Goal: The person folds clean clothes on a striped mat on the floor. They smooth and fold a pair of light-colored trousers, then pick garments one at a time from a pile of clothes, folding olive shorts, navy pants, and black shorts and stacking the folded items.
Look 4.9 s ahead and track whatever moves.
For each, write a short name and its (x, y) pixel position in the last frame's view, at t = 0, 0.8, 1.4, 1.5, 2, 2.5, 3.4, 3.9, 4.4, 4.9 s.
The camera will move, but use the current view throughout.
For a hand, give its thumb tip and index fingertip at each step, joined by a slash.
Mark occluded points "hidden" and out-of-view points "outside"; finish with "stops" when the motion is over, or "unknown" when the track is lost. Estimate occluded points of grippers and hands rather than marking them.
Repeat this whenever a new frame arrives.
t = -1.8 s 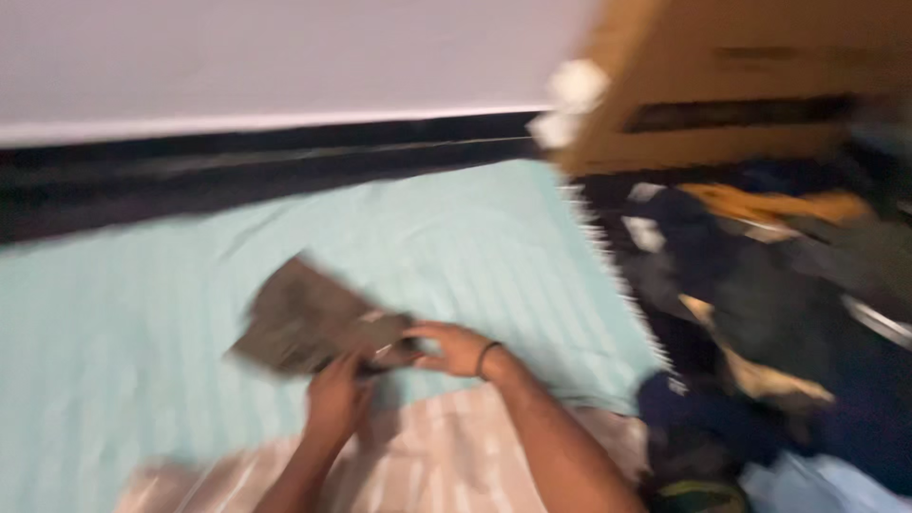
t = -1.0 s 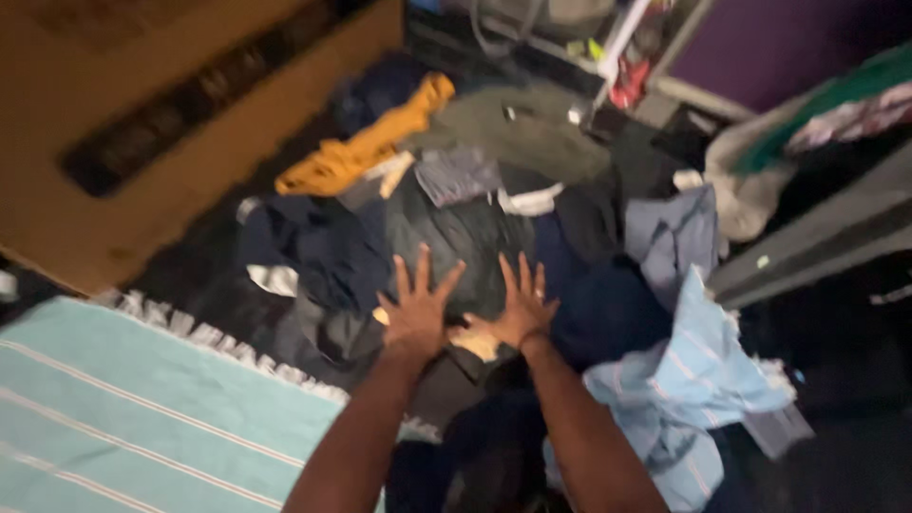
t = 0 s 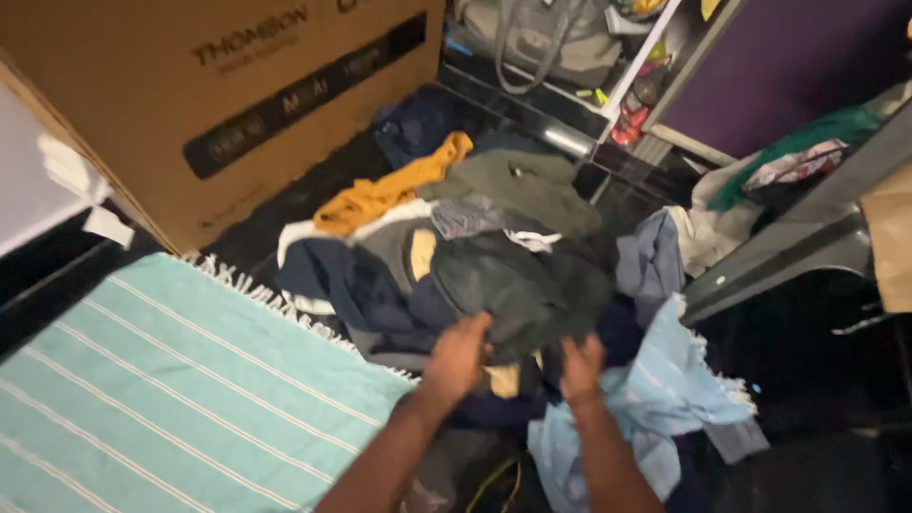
dark grey garment: (516, 289) (479, 341) (489, 357) (491, 365) (437, 338) (444, 351) (434, 355) (410, 341) stops
olive green garment: (513, 188) (506, 232) (496, 242) (521, 266) (516, 414) (551, 447) stops
mustard yellow garment: (392, 188) (392, 188) (392, 188) (392, 188) (392, 188) (408, 204) (488, 298) (456, 275) (436, 255) (427, 241)
grey-blue garment: (651, 259) (651, 259) (651, 259) (651, 259) (651, 259) (651, 259) (651, 259) (651, 259) (637, 259) (593, 275)
left hand: (489, 347)/(489, 320) (500, 371)/(481, 321) (492, 380)/(477, 341) (480, 388)/(463, 363) (489, 397)/(458, 351) (504, 404)/(491, 370) (505, 412)/(476, 363) (549, 353)/(545, 294) (506, 339)/(525, 289) (511, 342)/(514, 303)
right hand: (567, 354)/(566, 335) (482, 236)/(520, 180) (512, 266)/(534, 248) (555, 317)/(577, 291) (512, 434)/(498, 389) (445, 227)/(460, 183) (561, 368)/(579, 322) (575, 354)/(555, 348) (614, 288)/(635, 290) (582, 359)/(583, 322)

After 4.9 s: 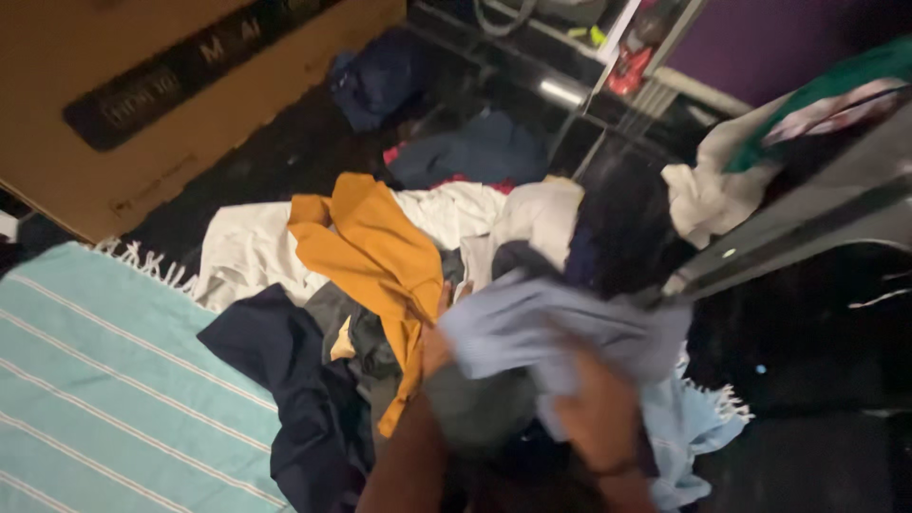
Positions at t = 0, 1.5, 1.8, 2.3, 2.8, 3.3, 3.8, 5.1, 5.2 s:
mustard yellow garment: (378, 256) (403, 262) (416, 267) (332, 349) (311, 362) (348, 328) stops
grey-blue garment: (563, 335) (589, 385) stops
navy and red garment: (470, 154) (485, 157) (569, 225) (490, 357) (488, 351) (464, 329) stops
navy blue pants: (379, 78) (379, 78) (379, 78) (379, 78) (379, 78) (379, 78) (394, 132) (409, 182) (449, 258)
white garment: (259, 249) (259, 249) (304, 250) (376, 294) (381, 276) stops
left hand: (484, 359)/(489, 313) (493, 374)/(476, 340) (487, 371)/(483, 342) (424, 390)/(414, 370) (477, 409)/(450, 352) (482, 379)/(481, 342) (469, 376)/(462, 344) (461, 385)/(439, 326) (468, 389)/(447, 326)
right hand: (560, 389)/(561, 348) (483, 177)/(513, 161) (583, 257)/(635, 240) (471, 434)/(477, 377) (489, 318)/(473, 315) (395, 146)/(411, 110) (381, 150)/(410, 128) (588, 245)/(573, 206) (669, 288)/(622, 253)

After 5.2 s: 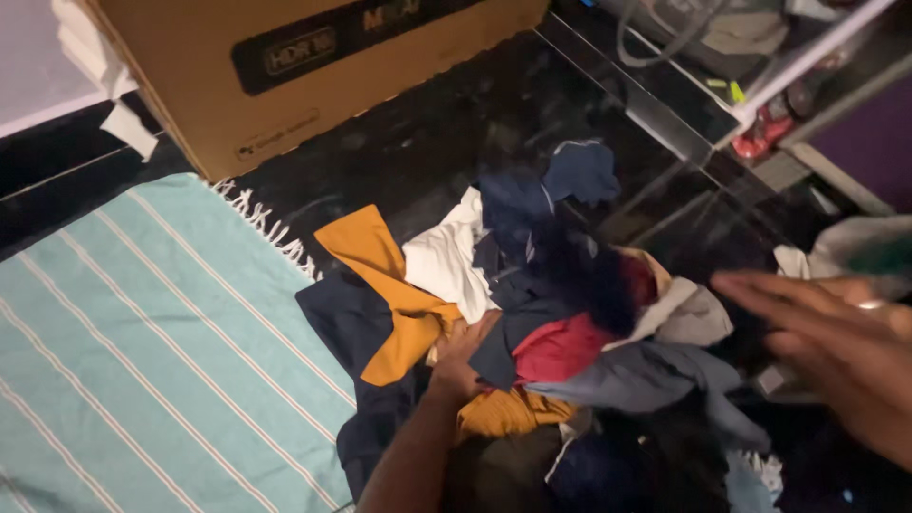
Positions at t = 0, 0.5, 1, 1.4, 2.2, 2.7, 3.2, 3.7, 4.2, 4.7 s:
mustard yellow garment: (399, 302) (392, 300) (390, 266) (383, 276) (408, 291) stops
navy blue pants: (559, 249) (528, 214) (528, 214) (528, 214) (559, 328) (593, 300) hidden hidden hidden hidden
small blue garment with white trim: (581, 171) (581, 171) (578, 139) (564, 222) (571, 493) (566, 512) hidden hidden hidden hidden
left hand: (507, 381)/(498, 317) (508, 364)/(497, 316) (495, 322)/(470, 301) (471, 309)/(451, 268) (531, 432)/(560, 387) outside outside outside outside outside
right hand: (766, 326)/(720, 282) (558, 187)/(578, 156) (572, 180)/(581, 171) (574, 261)/(580, 253) (547, 345)/(554, 344) (561, 393)/(597, 375) outside outside outside outside

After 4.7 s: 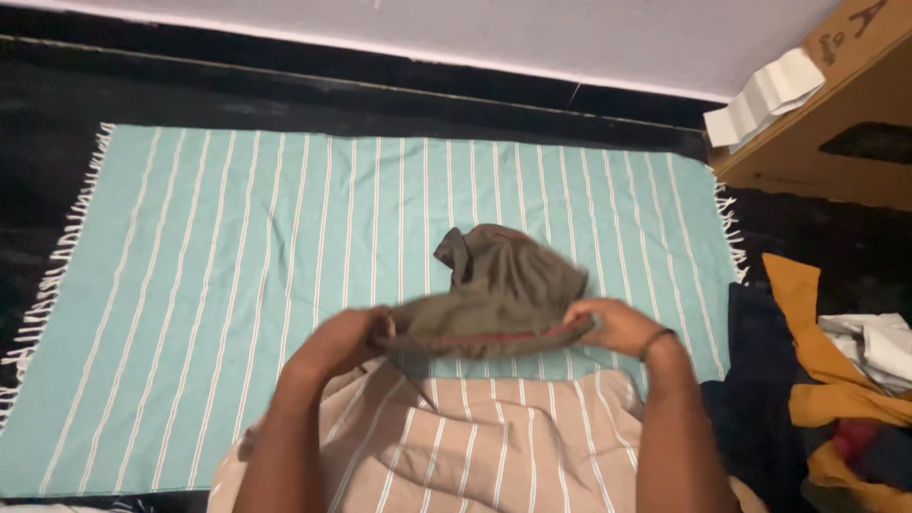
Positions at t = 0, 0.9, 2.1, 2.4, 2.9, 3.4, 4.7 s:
olive shorts with red piping: (499, 296) (543, 310) (479, 295) (474, 316) (482, 317) (483, 317) (492, 310)
left hand: (383, 346)/(385, 336) (436, 313)/(435, 272) (386, 353)/(391, 340) (398, 318)/(392, 308) (413, 251)/(412, 253) (431, 247)/(432, 242) (430, 269)/(436, 209)
right hand: (582, 342)/(566, 324) (617, 267)/(624, 250) (573, 343)/(562, 326) (553, 322)/(571, 321) (573, 286)/(583, 283) (579, 290)/(588, 283) (576, 291)/(590, 267)

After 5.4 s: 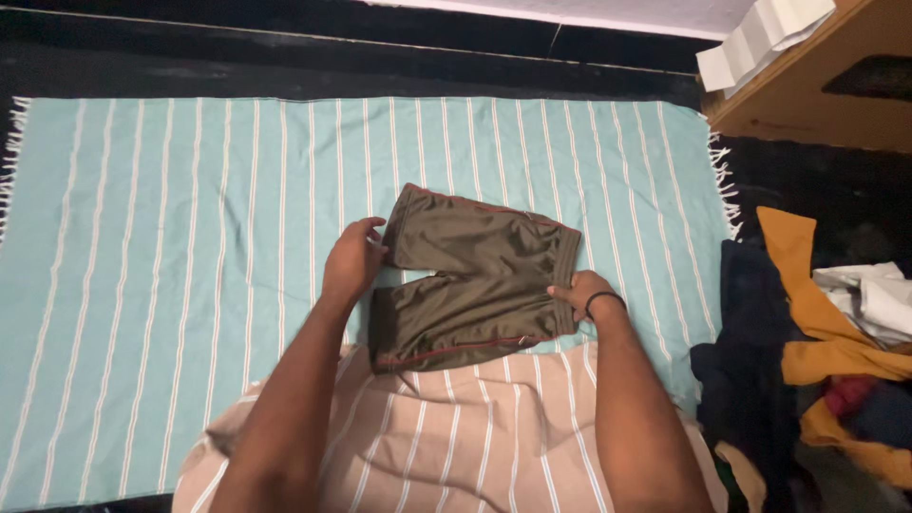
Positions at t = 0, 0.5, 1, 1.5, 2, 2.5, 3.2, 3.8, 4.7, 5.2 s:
olive shorts with red piping: (473, 279) (473, 277) (480, 286) (478, 256) (472, 247) (466, 227) (409, 269) (398, 272) (381, 274) (386, 255)
left hand: (385, 251)/(383, 222) (390, 364)/(374, 336) (396, 351)/(394, 342) (402, 243)/(396, 240) (418, 207)/(423, 183) (364, 227)/(350, 214) (391, 339)/(373, 285) (376, 338)/(356, 298) (366, 331)/(355, 314) (362, 301)/(363, 301)
right hand: (548, 293)/(569, 301) (560, 318)/(572, 319) (528, 375)/(527, 331) (570, 274)/(567, 259) (550, 252)/(560, 230) (558, 254)/(553, 227) (479, 333)/(463, 277) (372, 240)/(355, 237) (326, 239)/(337, 232) (364, 284)/(346, 271)

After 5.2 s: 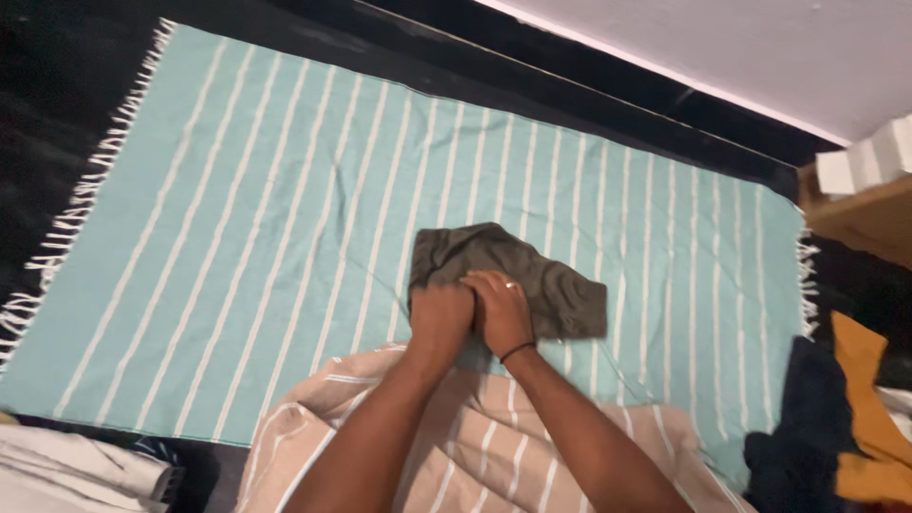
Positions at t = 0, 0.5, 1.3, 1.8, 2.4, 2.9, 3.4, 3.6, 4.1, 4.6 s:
olive shorts with red piping: (506, 274) (520, 288) (555, 284) (588, 299) (590, 303) (585, 300) (616, 271) (638, 252) (514, 347) (176, 480)
left hand: (461, 308)/(460, 308) (440, 293)/(422, 265) (540, 336)/(542, 268) (577, 392)/(595, 336) (570, 414)/(590, 357) (558, 309)/(528, 284) (624, 262)/(622, 248) (660, 236)/(642, 219) (383, 325)/(472, 299) outside/(148, 500)
right hand: (479, 296)/(465, 278) (520, 261)/(517, 234) (536, 269)/(523, 270) (618, 297)/(625, 288) (609, 299)/(607, 302) (571, 309)/(589, 271) (641, 324)/(655, 259) (619, 304)/(672, 255) (580, 343)/(552, 293) (231, 463)/(240, 404)

